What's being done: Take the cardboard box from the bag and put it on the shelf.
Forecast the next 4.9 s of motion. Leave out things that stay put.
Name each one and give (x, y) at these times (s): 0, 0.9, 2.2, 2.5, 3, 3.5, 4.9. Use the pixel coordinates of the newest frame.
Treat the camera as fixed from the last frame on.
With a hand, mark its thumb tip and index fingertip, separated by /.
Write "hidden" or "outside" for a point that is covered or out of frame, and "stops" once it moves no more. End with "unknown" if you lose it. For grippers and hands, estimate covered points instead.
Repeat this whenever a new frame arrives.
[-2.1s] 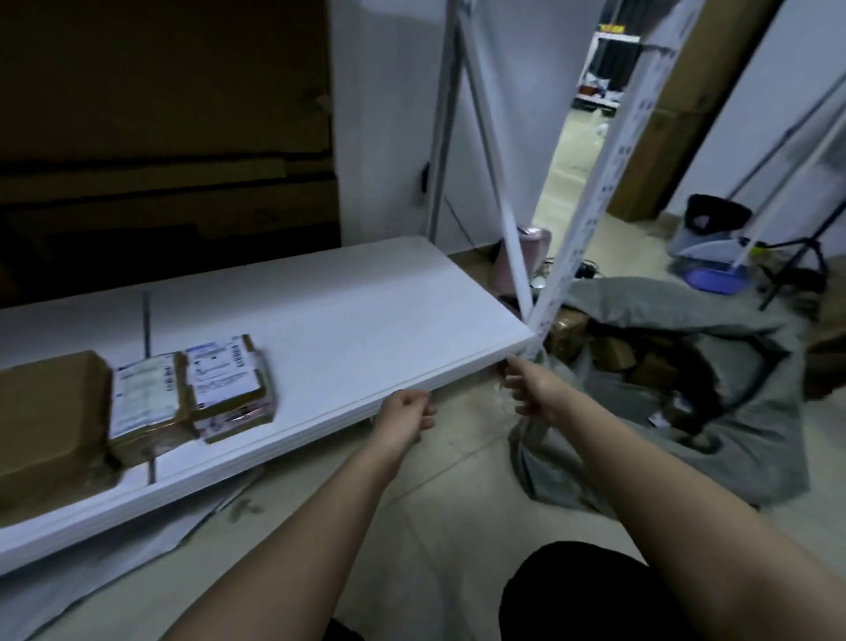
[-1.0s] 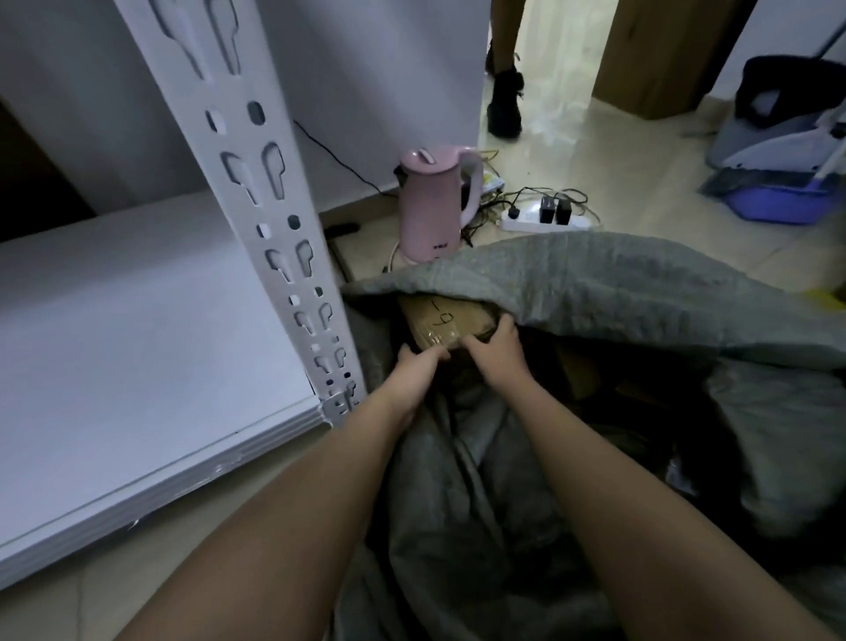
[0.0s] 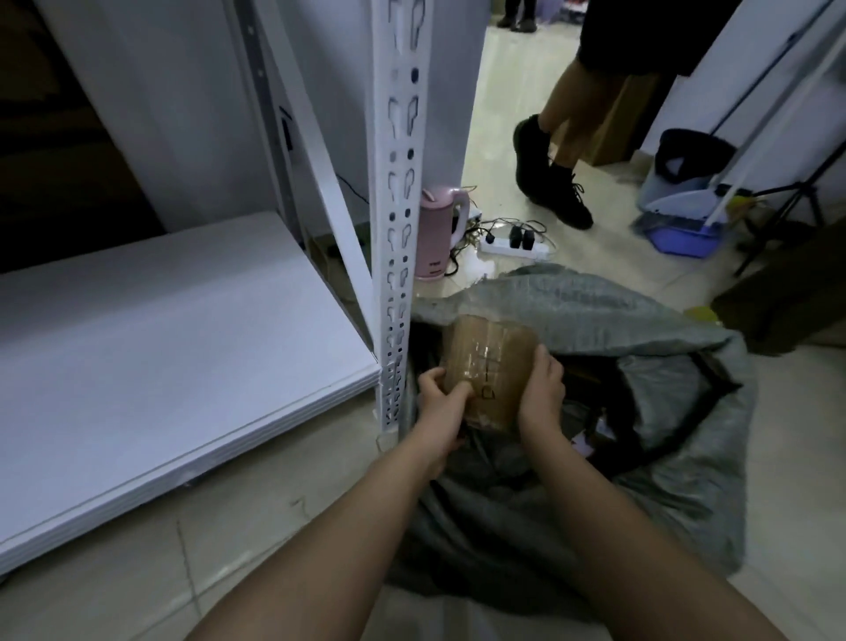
left hand: (468, 384)/(450, 368) outside unknown
right hand: (542, 346)/(538, 350) outside/(715, 60) unknown

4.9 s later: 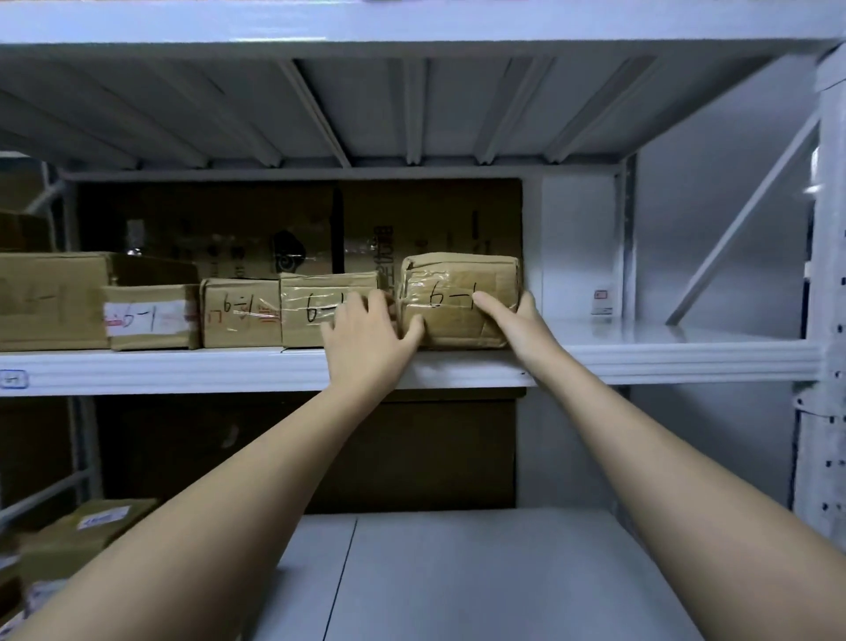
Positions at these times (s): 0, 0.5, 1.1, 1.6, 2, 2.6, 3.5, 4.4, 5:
clear-taped cardboard box marked 6-1: (459, 301) (440, 302) (440, 302) (442, 302) (434, 307) hidden hidden hidden hidden
left hand: (413, 311)/(381, 297) (399, 306)/(360, 250) (391, 295)/(368, 265) (407, 294)/(388, 254) (490, 380)/(485, 339) outside/(642, 624) outside outside outside
right hand: (471, 291)/(502, 289) (449, 299)/(481, 292) (456, 303)/(479, 293) (482, 274)/(510, 263) (538, 344)/(545, 338) outside outside outside outside

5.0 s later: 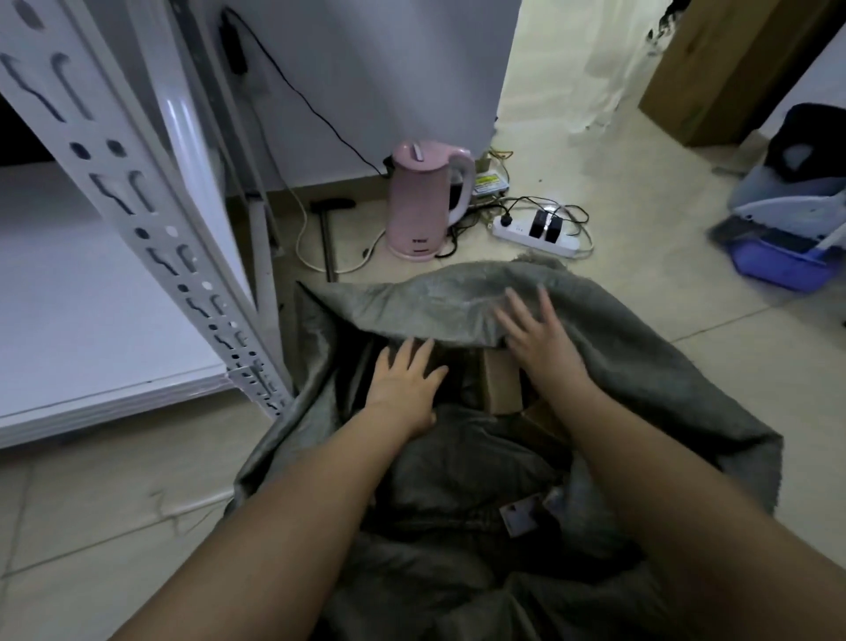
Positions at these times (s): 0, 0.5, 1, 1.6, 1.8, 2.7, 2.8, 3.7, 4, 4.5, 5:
cardboard box with yellow tape: hidden (550, 355) (554, 333) (554, 372) (518, 366) (450, 371) (448, 332) hidden hidden hidden hidden
gray-green woven bag: (502, 463) (507, 447) (526, 425) (559, 446) (542, 450) hidden hidden hidden hidden hidden hidden
left hand: (437, 406)/(446, 358) (499, 390)/(487, 344) (583, 322)/(593, 344) (531, 318)/(478, 339) (491, 321)/(443, 343) (416, 372)/(355, 295) (391, 382)/(317, 225) unknown
right hand: (523, 367)/(496, 323) (558, 320)/(549, 290) (581, 320)/(592, 287) (675, 329)/(658, 305) (651, 360)/(639, 325) (525, 227)/(446, 291) (556, 162)/(450, 217) unknown

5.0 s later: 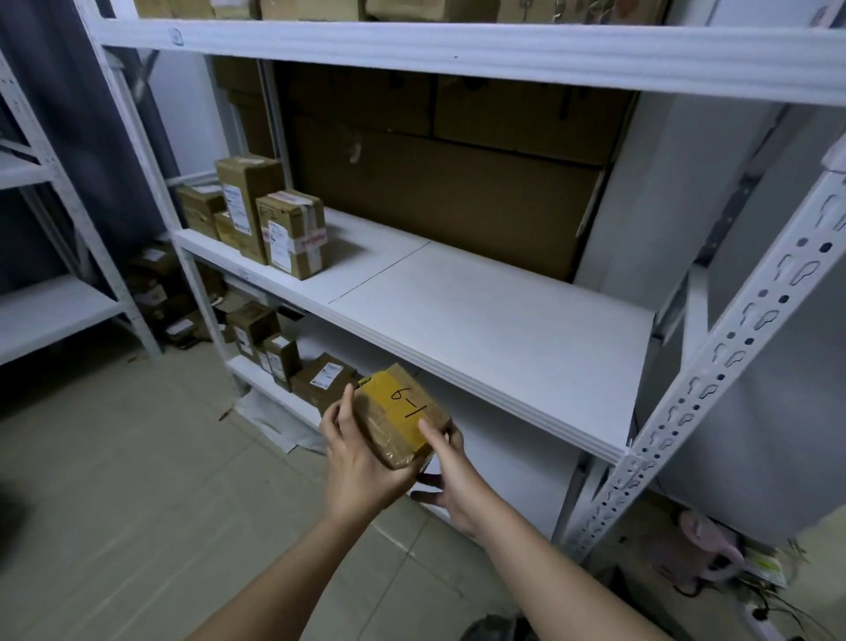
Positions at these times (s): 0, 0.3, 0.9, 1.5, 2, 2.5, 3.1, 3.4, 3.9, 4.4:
cardboard box with yellow tape: (400, 418) (387, 346) (392, 4) outside outside outside outside outside outside outside
left hand: (426, 458)/(350, 382) (346, 341)/(308, 313) outside outside outside outside outside outside (468, 130)/(477, 120) (474, 387)/(488, 377)
right hand: (416, 422)/(424, 419) (405, 338)/(434, 321) outside outside outside outside outside outside (512, 75)/(516, 77) (518, 434)/(522, 430)

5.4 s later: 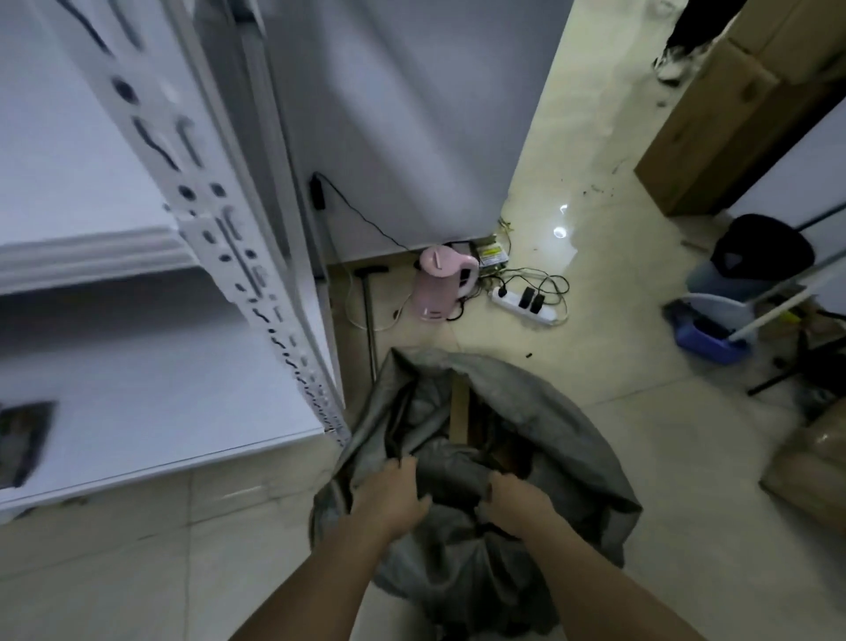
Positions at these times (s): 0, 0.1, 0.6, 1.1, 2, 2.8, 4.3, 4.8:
long narrow cardboard box: (459, 408) (459, 408) (460, 409) (444, 426) (165, 565) hidden hidden hidden
gray-green woven bag: (473, 482) (472, 481) (463, 468) (480, 494) stops
left hand: (430, 489)/(413, 463) (440, 472)/(423, 444) (432, 441)/(425, 423) (435, 447)/(421, 438) (174, 496)/(214, 551) unknown
right hand: (476, 496)/(487, 485) (471, 474)/(483, 456) (456, 423)/(482, 413) (443, 441)/(475, 442) (333, 376)/(307, 441) unknown

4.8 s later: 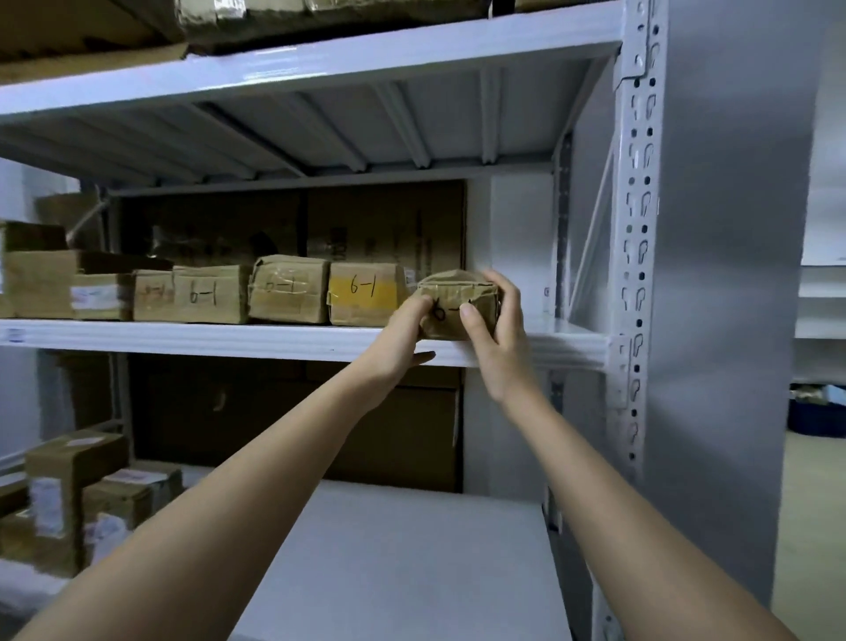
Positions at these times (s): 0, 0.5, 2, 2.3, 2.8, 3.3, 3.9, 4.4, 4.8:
long narrow cardboard box: (456, 304) (423, 307) (420, 306) (420, 306) hidden hidden hidden hidden hidden
left hand: (428, 294)/(454, 297) (402, 297)/(400, 290) (399, 320)/(399, 324) (442, 412)/(440, 395) outside outside outside outside outside
right hand: (461, 304)/(478, 274) (434, 296)/(446, 279) (454, 292)/(454, 292) (478, 405)/(473, 407) outside outside outside outside outside

